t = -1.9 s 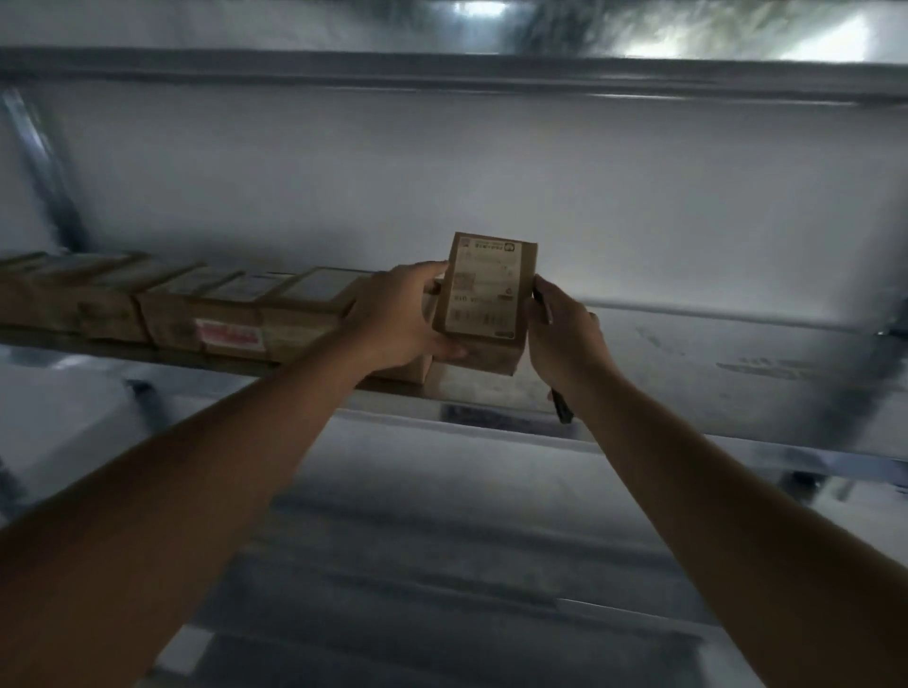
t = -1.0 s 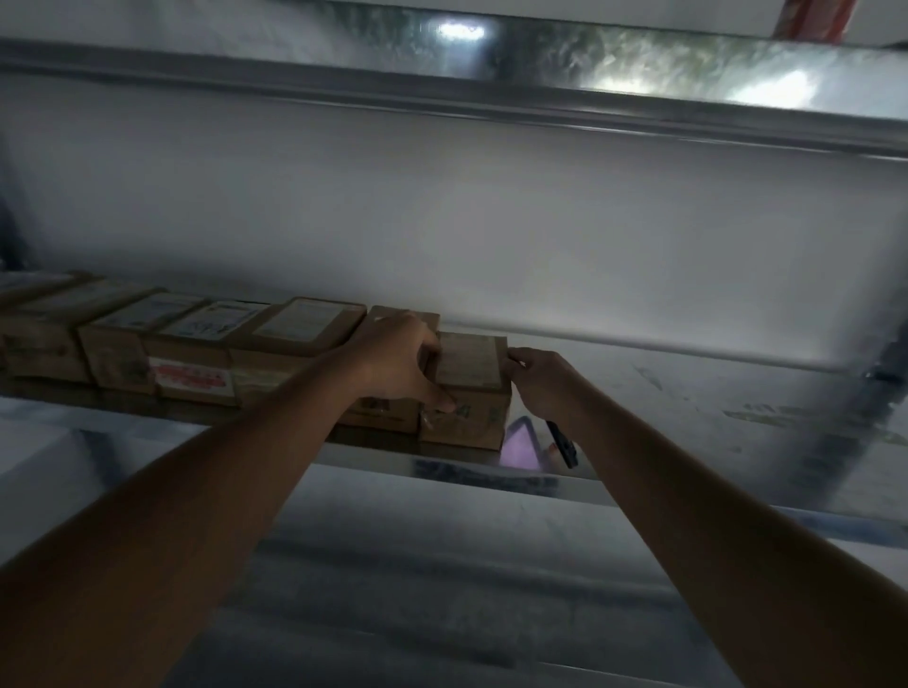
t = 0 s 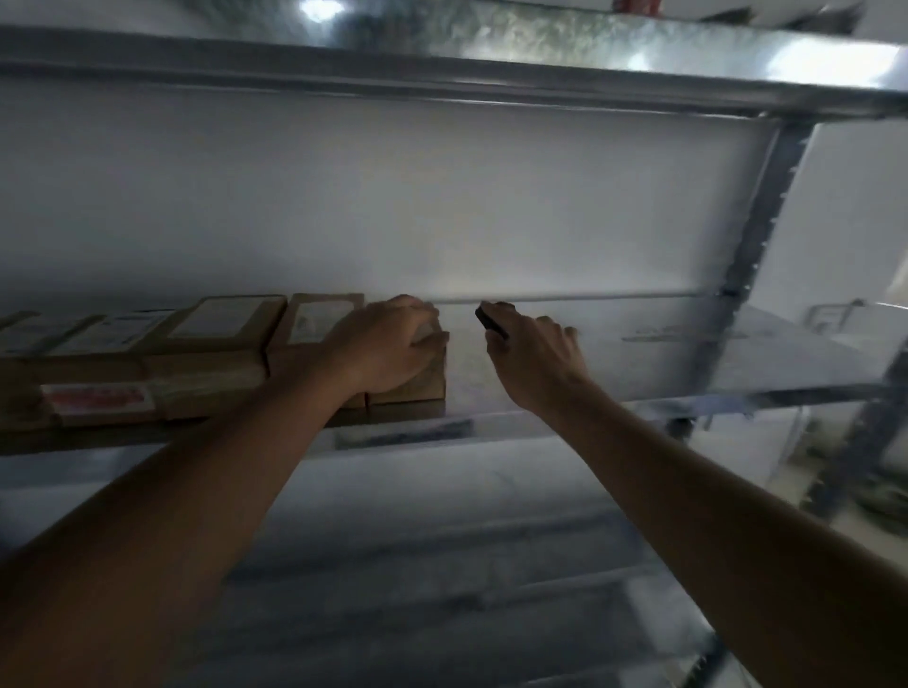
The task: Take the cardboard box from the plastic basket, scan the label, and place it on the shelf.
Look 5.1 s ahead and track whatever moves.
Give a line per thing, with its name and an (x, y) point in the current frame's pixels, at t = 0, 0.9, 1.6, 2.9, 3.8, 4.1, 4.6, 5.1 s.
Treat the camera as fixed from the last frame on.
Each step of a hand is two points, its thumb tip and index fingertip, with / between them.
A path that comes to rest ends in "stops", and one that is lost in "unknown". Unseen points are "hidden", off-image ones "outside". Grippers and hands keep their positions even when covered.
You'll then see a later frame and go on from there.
black handheld barcode scanner: (491, 321) outside hidden outside outside outside outside outside
left hand: (446, 334)/(435, 320) outside unknown
right hand: (490, 330)/(485, 302) outside unknown

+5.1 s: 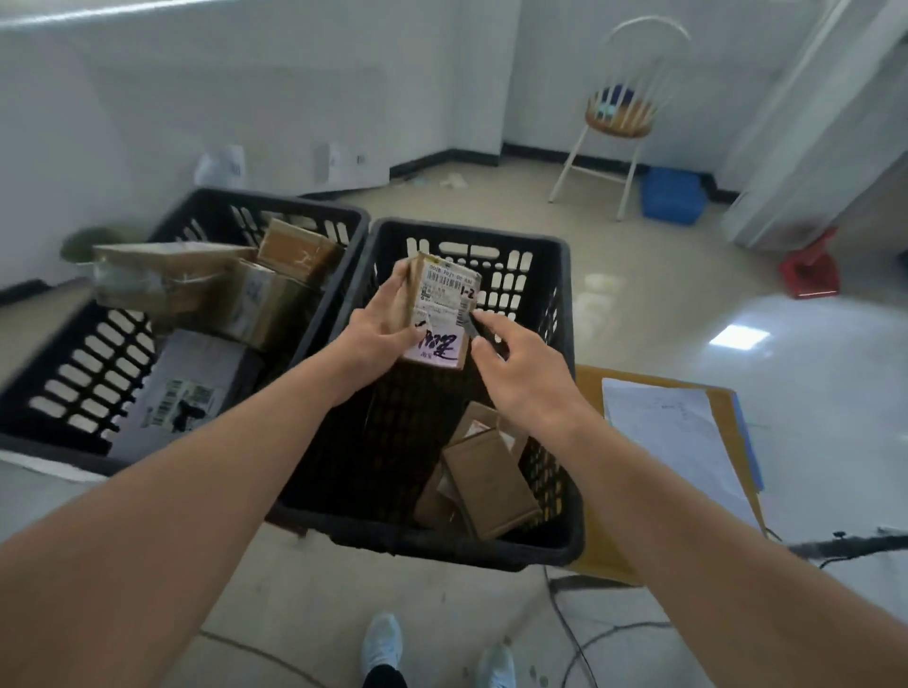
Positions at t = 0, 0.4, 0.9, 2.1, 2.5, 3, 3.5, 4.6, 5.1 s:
small cardboard box marked 1-2 with black scribble: (438, 312) (439, 267) (427, 222) outside outside hidden hidden hidden hidden
black handheld barcode scanner: (487, 333) (483, 301) (473, 285) outside outside hidden hidden hidden hidden
left hand: (432, 333)/(411, 256) (410, 287)/(419, 193) (398, 244)/(422, 131) (197, 42)/outside outside unknown
right hand: (477, 331)/(478, 300) (481, 306)/(471, 266) (485, 287)/(459, 250) outside (6, 13)/outside unknown

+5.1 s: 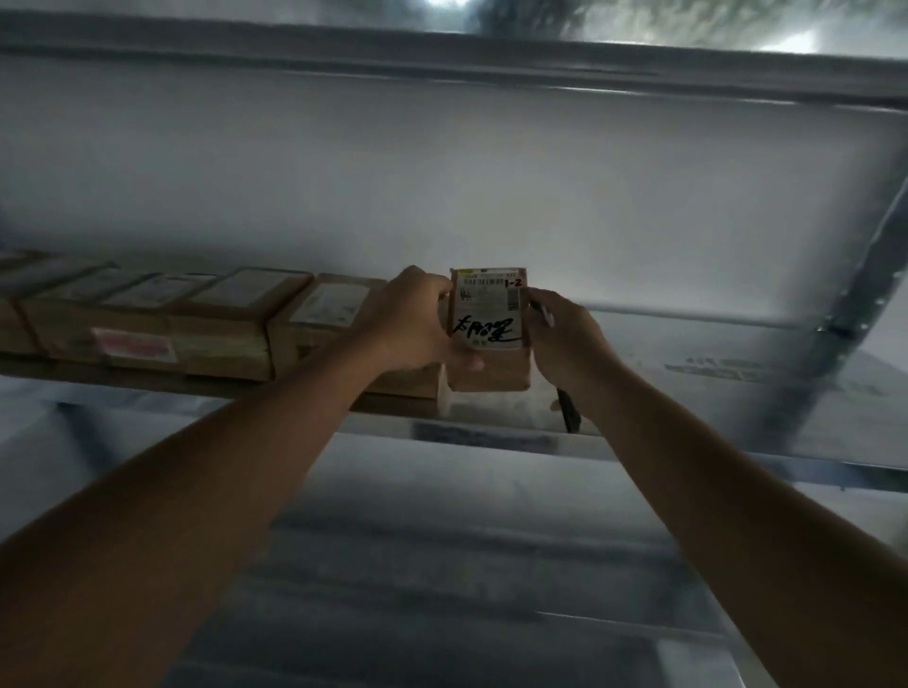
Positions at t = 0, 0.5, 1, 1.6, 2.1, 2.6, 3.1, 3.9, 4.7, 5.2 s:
small cardboard box marked 1-2 with black scribble: (488, 326) (473, 344) (477, 351) (482, 374) (482, 374) hidden hidden hidden hidden hidden
black handheld barcode scanner: (565, 403) (574, 405) (568, 404) (584, 333) outside outside hidden hidden hidden hidden
left hand: (488, 369)/(463, 307) (477, 380)/(449, 335) (478, 373)/(470, 318) (534, 340)/(533, 307) (888, 485)/(827, 435) outside unknown
right hand: (531, 307)/(507, 292) (520, 325)/(509, 319) (515, 324)/(506, 323) (589, 337)/(586, 306) outside outside unknown

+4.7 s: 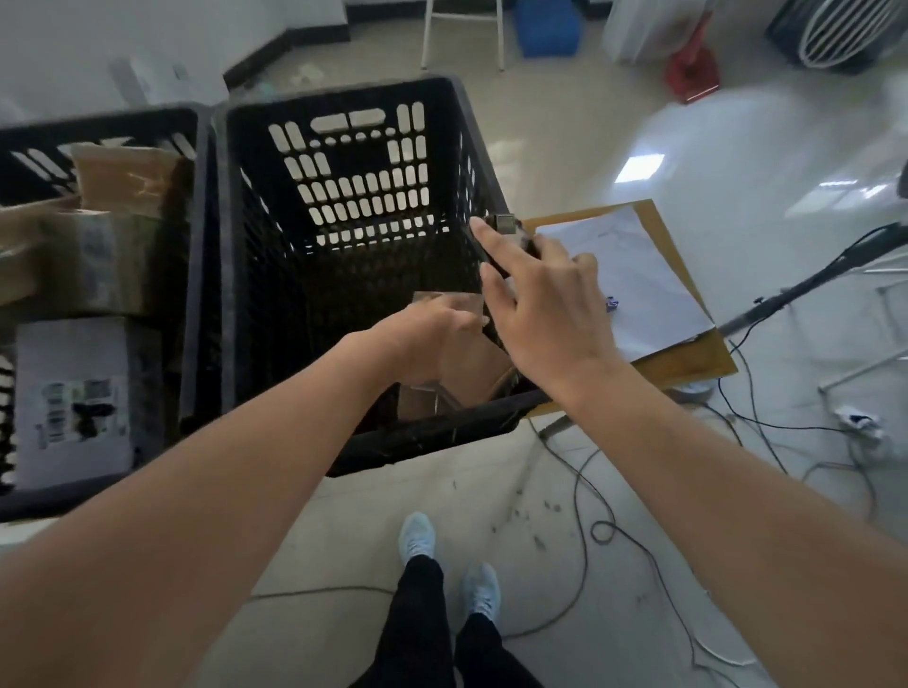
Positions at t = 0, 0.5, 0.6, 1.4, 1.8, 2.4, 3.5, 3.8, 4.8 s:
small cardboard box marked 1512: (472, 366) (449, 329) (437, 313) (370, 146) (342, 91) (313, 57) (275, 21) outside hidden
black handheld barcode scanner: (504, 244) (479, 214) (471, 200) (438, 129) (409, 105) (390, 159) (417, 117) outside hidden
left hand: (430, 370)/(479, 320) (444, 343)/(435, 286) (439, 298)/(435, 282) (321, 153)/(343, 125) (354, 150)/(316, 96) (304, 111)/(272, 12) (262, 88)/outside (225, 37)/outside unknown
right hand: (488, 262)/(486, 209) (463, 233)/(465, 183) (455, 219)/(457, 167) (419, 158)/(424, 99) (395, 132)/(399, 75) (389, 157)/(368, 118) (405, 121)/(391, 69) outside unknown

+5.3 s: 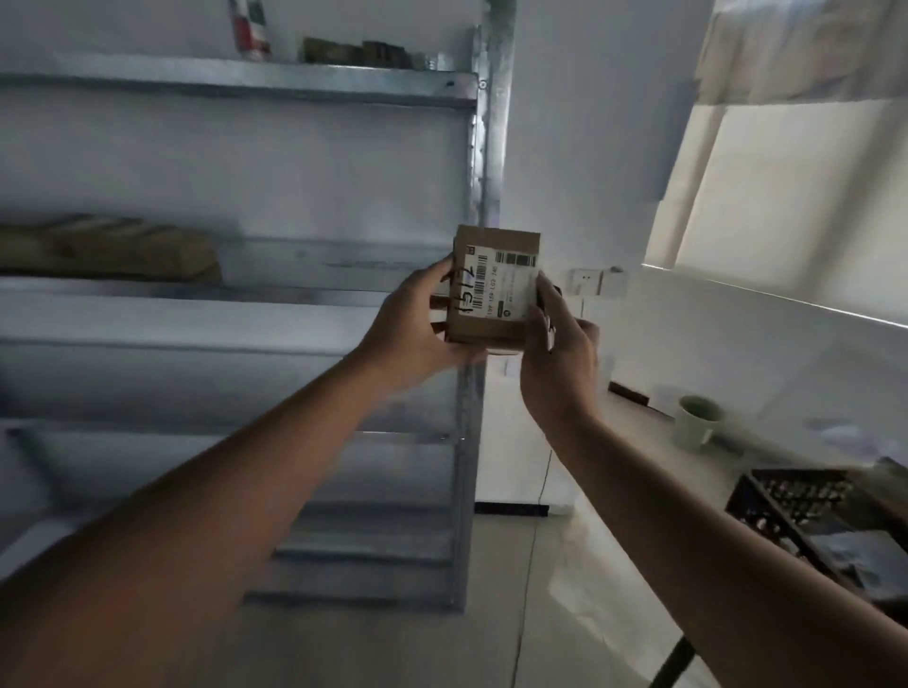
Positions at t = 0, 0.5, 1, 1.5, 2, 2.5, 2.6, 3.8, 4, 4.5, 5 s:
small cardboard box marked 1512: (494, 288) (272, 247) (210, 216) (198, 225) (200, 240) (204, 245) (206, 246) (191, 246) (191, 246) hidden hidden
black handheld barcode scanner: (548, 301) (322, 257) (252, 225) (247, 237) (256, 263) (266, 276) (267, 277) (257, 279) (273, 308) (385, 426) (752, 671)
left hand: (491, 352)/(471, 260) (281, 297)/(254, 227) (217, 255)/(198, 207) (199, 247)/(193, 210) (200, 255)/(207, 234) (202, 252)/(210, 243) (203, 251)/(211, 242) (217, 276)/(246, 270) (235, 302)/(266, 291) (339, 404)/(394, 373) (657, 582)/(719, 545)
right hand: (541, 307)/(548, 270) (317, 260)/(320, 233) (247, 227)/(246, 203) (234, 227)/(238, 216) (231, 239)/(238, 236) (231, 239)/(244, 239) (232, 239)/(244, 240) (247, 288)/(260, 270) (258, 315)/(281, 294) (355, 427)/(412, 399) (690, 650)/(783, 628)

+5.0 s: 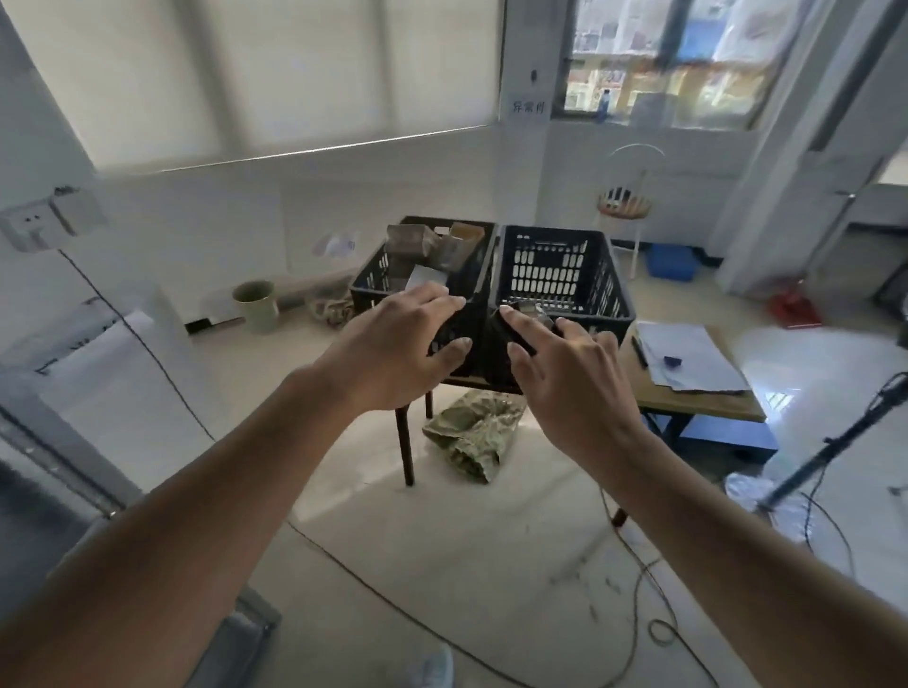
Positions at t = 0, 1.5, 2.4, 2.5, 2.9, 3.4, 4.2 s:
long cardboard box marked 7786: hidden (571, 325) (577, 344) (576, 344) (572, 319) (565, 279) (553, 231)
black handheld barcode scanner: (525, 323) (598, 262) (596, 261) (596, 261) (593, 261) stops
left hand: (469, 337)/(457, 293) (566, 311)/(559, 304) (581, 346)/(565, 352) (579, 344)/(561, 348) (568, 318)/(551, 315) (555, 285)/(550, 267) (542, 238)/(550, 213)
right hand: (509, 344)/(509, 297) (596, 265)/(598, 255) (597, 263)/(597, 254) (597, 263)/(597, 254) (592, 265)/(593, 254) (587, 257)/(587, 252) (585, 259)/(580, 259)

